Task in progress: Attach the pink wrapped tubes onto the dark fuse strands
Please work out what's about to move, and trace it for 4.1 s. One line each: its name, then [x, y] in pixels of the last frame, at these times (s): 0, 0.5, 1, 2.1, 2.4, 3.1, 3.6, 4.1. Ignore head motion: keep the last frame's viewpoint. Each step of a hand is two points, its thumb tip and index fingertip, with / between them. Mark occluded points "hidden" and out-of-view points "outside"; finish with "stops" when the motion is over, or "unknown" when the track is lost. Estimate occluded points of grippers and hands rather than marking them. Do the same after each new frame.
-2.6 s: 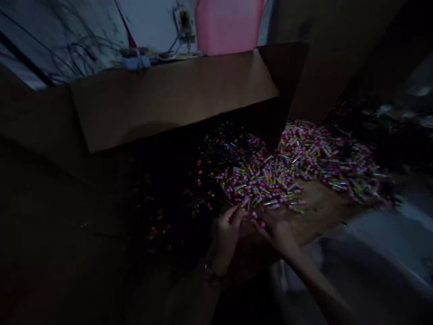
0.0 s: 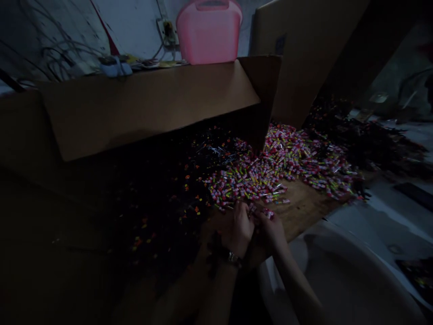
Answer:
handful of pink wrapped tubes: [264, 214] [261, 212] [264, 209] [256, 280] [249, 285] [253, 276] [247, 273] [266, 255]
small bunch of dark fuse strands: [214, 253] [214, 253] [214, 253] [204, 253] [204, 256] [206, 258] [207, 255] hidden
left hand: [247, 217]/[250, 212] [246, 213]/[249, 207] [248, 227]/[252, 219] [209, 255]/[204, 242] [210, 258]/[204, 245] [215, 262]/[208, 251] [217, 261]/[211, 251] [198, 279]/[187, 265]
right hand: [255, 212]/[258, 217] [255, 210]/[256, 211] [260, 206]/[262, 201] [234, 295]/[240, 281] [229, 310]/[232, 286] [238, 294]/[237, 281] [232, 297]/[232, 284] [249, 267]/[252, 260]

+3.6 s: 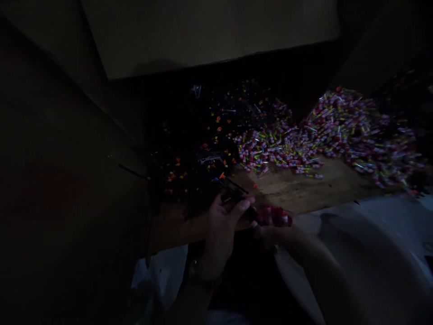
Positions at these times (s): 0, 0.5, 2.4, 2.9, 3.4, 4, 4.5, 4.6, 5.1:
handful of pink wrapped tubes: [275, 217] [286, 211] [280, 244] [272, 233] [270, 206] [265, 209] [255, 239] hidden hidden
left hand: [248, 200]/[239, 193] [221, 213]/[210, 201] [261, 248]/[252, 220] [261, 239]/[254, 229] [205, 197]/[210, 189] [236, 209]/[241, 193] [227, 208]/[231, 195] [224, 209]/[227, 196] [223, 214]/[225, 201]
right hand: [259, 229]/[256, 222] [268, 216]/[269, 213] [271, 241]/[267, 241] [264, 231]/[261, 227] [262, 213]/[260, 202] [256, 217]/[257, 208] [251, 241]/[243, 243] [244, 254]/[238, 257] [232, 260]/[230, 263]

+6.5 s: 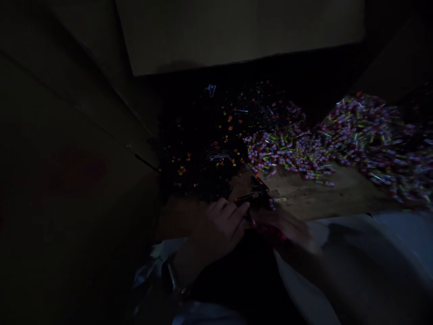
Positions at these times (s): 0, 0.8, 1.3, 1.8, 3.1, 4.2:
handful of pink wrapped tubes: [271, 234] [269, 227] [275, 207] [272, 216] [306, 203] [296, 211]
handful of dark fuse strands: hidden hidden hidden hidden [219, 184] [248, 201]
left hand: [245, 223]/[249, 207] [252, 232]/[253, 212] [217, 195]/[216, 188] [236, 198]/[232, 192] [232, 191]/[228, 182] [255, 217]/[259, 212]
right hand: [262, 229]/[255, 224] [267, 223]/[259, 221] [263, 211]/[266, 207] [256, 212]/[254, 207] [295, 201]/[295, 195] [278, 213]/[276, 204]

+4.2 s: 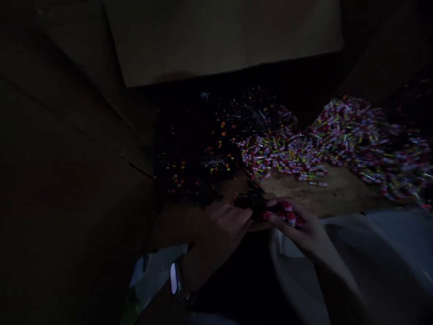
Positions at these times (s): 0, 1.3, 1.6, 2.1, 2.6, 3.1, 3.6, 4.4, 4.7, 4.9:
handful of pink wrapped tubes: [288, 214] [287, 205] [275, 211] [279, 213] [277, 214] [281, 204] [263, 213] [273, 219] [274, 222] [275, 222]
handful of dark fuse strands: [241, 206] [212, 177] [234, 205] [236, 212] [241, 219] [212, 203] [218, 203] [230, 215] stops
left hand: [248, 222]/[252, 216] [215, 191]/[223, 181] [244, 204]/[246, 195] [247, 212]/[252, 199] [248, 220]/[255, 210] [211, 206]/[217, 195] [217, 204]/[221, 194] [235, 213]/[247, 203] [241, 217]/[246, 204] [242, 219]/[248, 207]
right hand: [270, 217]/[268, 208] [277, 208]/[281, 198] [261, 216]/[259, 211] [264, 217]/[260, 212] [261, 216]/[260, 215] [274, 203]/[271, 196] [250, 214]/[246, 211] [262, 220]/[254, 216] stops

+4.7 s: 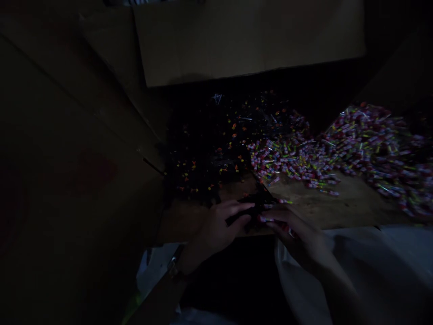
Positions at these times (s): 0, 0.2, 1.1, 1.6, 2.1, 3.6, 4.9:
handful of pink wrapped tubes: [284, 227] [285, 227] [283, 229] [282, 215] [283, 224] [285, 231] hidden
bundle of fuse strands with tubes attached: [258, 205] [258, 205] [258, 205] [258, 205] [258, 205] [258, 205] [320, 248]
handful of dark fuse strands: [240, 216] [240, 219] [247, 224] [211, 191] [213, 196] [247, 226] hidden
left hand: [249, 218]/[255, 206] [251, 221]/[257, 210] [255, 228]/[263, 220] [208, 188]/[215, 179] [211, 189]/[218, 185] [253, 224]/[262, 221] [323, 275]/[325, 265]
right hand: [270, 226]/[262, 220] [270, 226]/[263, 221] [270, 229]/[265, 226] [275, 209]/[270, 198] [271, 225]/[266, 205] [267, 229]/[263, 226] [328, 212]/[320, 202]

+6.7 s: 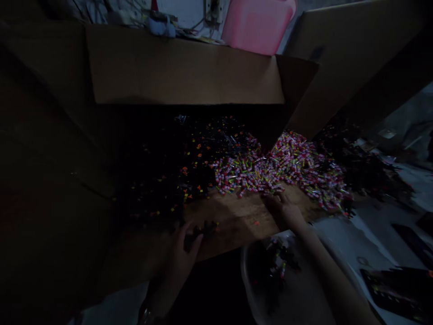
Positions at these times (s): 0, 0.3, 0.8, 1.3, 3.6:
handful of pink wrapped tubes: [274, 192] [271, 188] [269, 186] [267, 190] [233, 198]
left hand: [199, 233]/[193, 222] [198, 238]/[194, 226] [200, 239]/[196, 227] [200, 241]/[198, 229] unknown
right hand: [273, 205]/[267, 197] [268, 199]/[266, 194] [268, 188]/[267, 183] [261, 196]/[263, 184] [223, 198]/[223, 196]

